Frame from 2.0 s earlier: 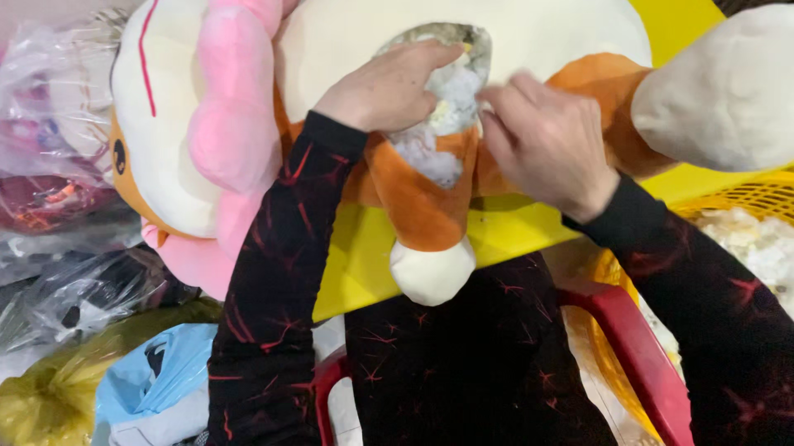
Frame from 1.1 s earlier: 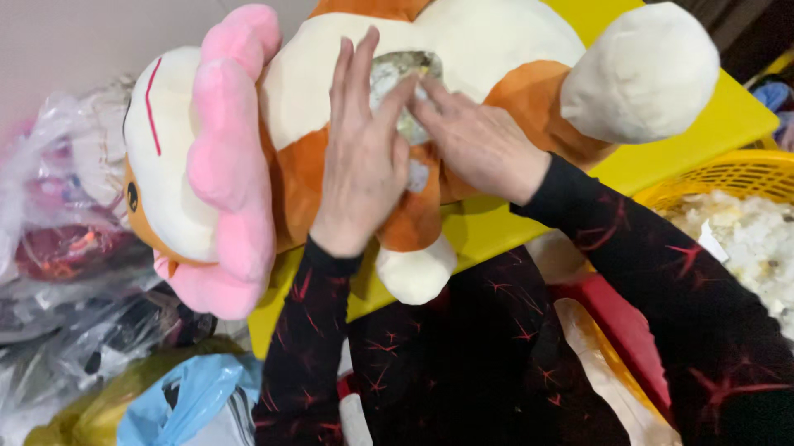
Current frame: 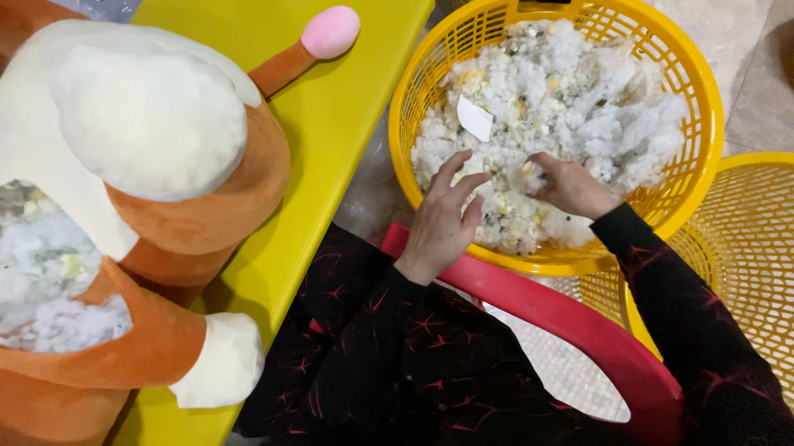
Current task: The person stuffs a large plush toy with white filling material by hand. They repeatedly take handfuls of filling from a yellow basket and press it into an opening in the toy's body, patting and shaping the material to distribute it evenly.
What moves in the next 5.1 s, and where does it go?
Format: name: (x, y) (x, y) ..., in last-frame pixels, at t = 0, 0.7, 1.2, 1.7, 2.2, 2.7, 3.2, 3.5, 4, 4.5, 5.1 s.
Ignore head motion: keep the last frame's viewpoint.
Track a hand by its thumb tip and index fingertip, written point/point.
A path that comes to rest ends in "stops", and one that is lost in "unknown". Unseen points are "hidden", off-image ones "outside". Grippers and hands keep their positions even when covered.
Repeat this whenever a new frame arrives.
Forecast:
handful of white filling with a dark scrap: (536, 177) (342, 253) outside outside outside hidden hidden hidden hidden hidden hidden
large handful of white and yellow filling: hidden hidden hidden hidden hidden hidden hidden hidden hidden (498, 189) (527, 150)
left hand: (480, 206)/(488, 178) (347, 283)/(310, 234) outside outside (57, 285)/(34, 262) (12, 300)/(21, 292) (168, 288)/(132, 271) (371, 222)/(368, 195) (420, 210)/(425, 197) (484, 218)/(461, 169) (498, 175)/(498, 143)
right hand: (531, 194)/(532, 161) (366, 265)/(326, 221) outside (3, 294)/outside (47, 254)/(1, 240) outside (358, 204)/(322, 179) (502, 229)/(488, 200) (491, 233)/(478, 220) (519, 179)/(507, 135) (565, 137)/(570, 107)

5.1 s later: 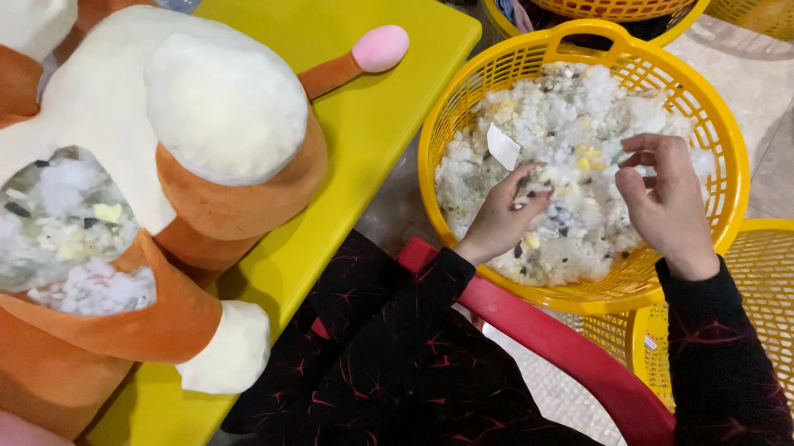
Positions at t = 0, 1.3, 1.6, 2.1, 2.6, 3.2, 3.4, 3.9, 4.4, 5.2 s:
large handful of white and yellow filling: (581, 180) outside outside (21, 241) outside hidden hidden hidden hidden hidden
small handful of white filling: hidden hidden hidden hidden hidden hidden hidden (491, 239) (536, 211) (453, 214)
left hand: (548, 199)/(550, 168) outside outside (93, 287)/(69, 281) (44, 304)/(48, 282) (104, 224)/(104, 207) (146, 245)/(120, 217) (485, 224)/(490, 197) (530, 242)/(505, 167) (447, 241)/(445, 191)
right hand: (624, 172)/(632, 144) (79, 211)/(26, 199) (41, 239)/outside (102, 237)/(102, 231) (63, 232)/(31, 222) (479, 175)/(459, 140) (581, 184)/(580, 159) (492, 254)/(488, 226) (537, 221)/(532, 200) (496, 226)/(464, 169)

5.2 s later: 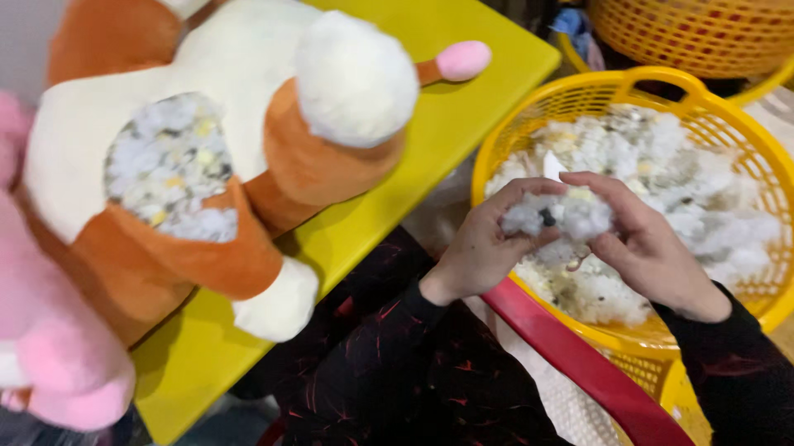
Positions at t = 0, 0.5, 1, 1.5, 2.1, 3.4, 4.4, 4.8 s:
large orange and cream plush lion with pink mane: (159, 173) (159, 173) (159, 173) (159, 173) (159, 173) (159, 173) (189, 134) (158, 157)
small handful of white filling: (558, 216) (100, 123) (162, 111) hidden hidden hidden hidden hidden
left hand: (552, 236)/(566, 189) (121, 146)/(46, 101) (195, 166)/(172, 130) (197, 153)/(196, 147) (196, 172)/(183, 125) (179, 170)/(165, 133) (201, 130)/(186, 118) (230, 146)/(221, 105)
right hand: (594, 238)/(576, 179) (126, 132)/(79, 91) (215, 136)/(193, 122) (231, 127)/(203, 100) (252, 191)/(225, 138) (175, 122)/(150, 106) (212, 90)/(217, 93) (170, 39)/(148, 18)

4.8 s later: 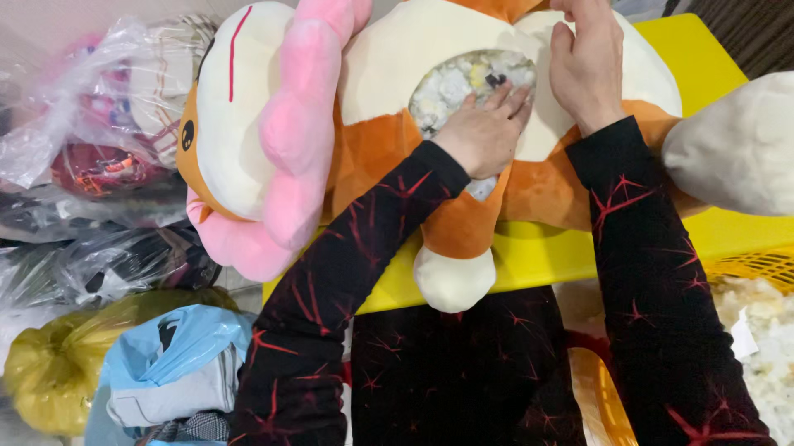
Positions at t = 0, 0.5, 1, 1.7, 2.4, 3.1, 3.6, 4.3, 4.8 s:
large orange and cream plush lion with pink mane: (457, 109) (452, 103) (452, 96) (450, 113) (455, 110) (461, 101) (462, 104) (462, 83) (457, 95)
left hand: (509, 136)/(525, 99) (442, 89)/(427, 64) (459, 69)/(458, 55) (443, 52)/(414, 16) outside (462, 7)/outside outside (457, 32)/outside (462, 131)/(426, 136)
right hand: (560, 31)/(558, 6) (531, 72)/(536, 39) (480, 96)/outside (492, 34)/outside (447, 101)/(460, 45) (458, 17)/(455, 3) (473, 54)/(464, 36) (517, 93)/(529, 32) (517, 96)/(523, 62)

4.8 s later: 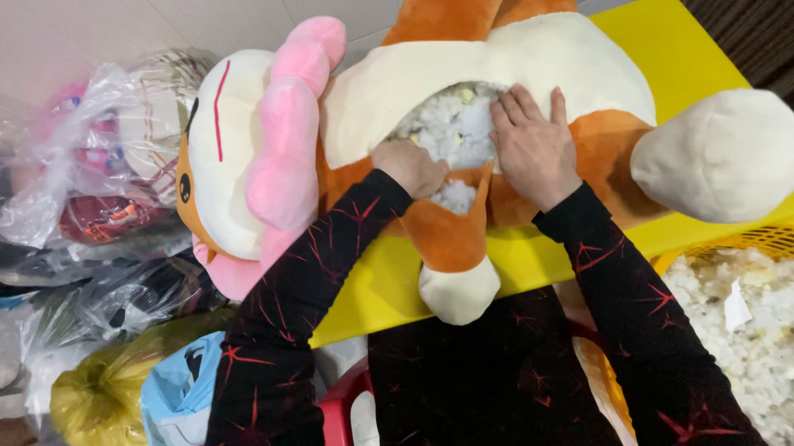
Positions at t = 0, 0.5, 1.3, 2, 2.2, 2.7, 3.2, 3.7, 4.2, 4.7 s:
large orange and cream plush lion with pink mane: (437, 136) (449, 134) (448, 144) (440, 142) (426, 149) (443, 140) (448, 137) (455, 156) (455, 152) (438, 133)
left hand: (446, 165)/(416, 170) (456, 157)/(467, 131) (476, 180)/(475, 122) (416, 112)/(405, 109) (421, 104)/(412, 101) (439, 129)/(432, 122) (379, 18)/(370, 12) (281, 76)/(265, 38) (288, 109)/(277, 81) (317, 49)/(319, 36)
right hand: (491, 134)/(494, 101) (504, 142)/(492, 112) (488, 190)/(524, 114) (478, 175)/(536, 121) (473, 172)/(525, 120) (487, 176)/(524, 108) (500, 152)/(516, 97) (375, 74)/(415, 55) (347, 121)/(341, 106) outside

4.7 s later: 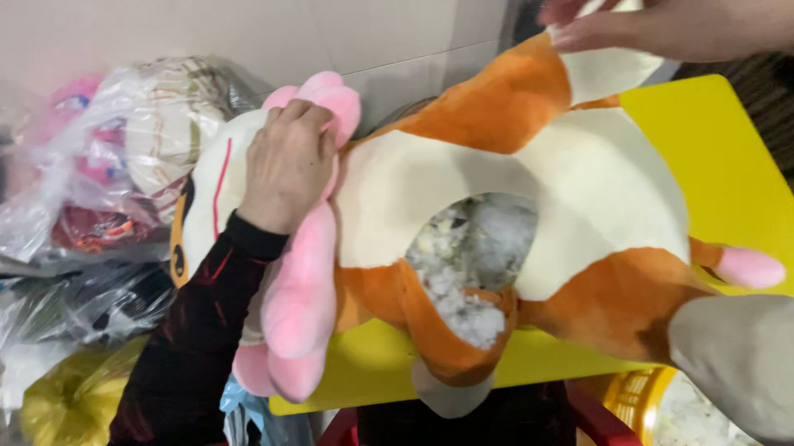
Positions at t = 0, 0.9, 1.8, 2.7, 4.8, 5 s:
large orange and cream plush lion with pink mane: (459, 242) (446, 223) (420, 217) (492, 212) (405, 200) (426, 180)
left hand: (327, 131)/(330, 115) (566, 237)/(565, 166) (563, 217)/(557, 160) (583, 111)/(579, 60) (254, 240)/(261, 205) unknown
right hand: (573, 34)/(561, 15) (655, 185)/(634, 188) (592, 120)/(601, 129) (689, 312)/(732, 282) (469, 256)/(453, 205) (483, 241)/(477, 176)

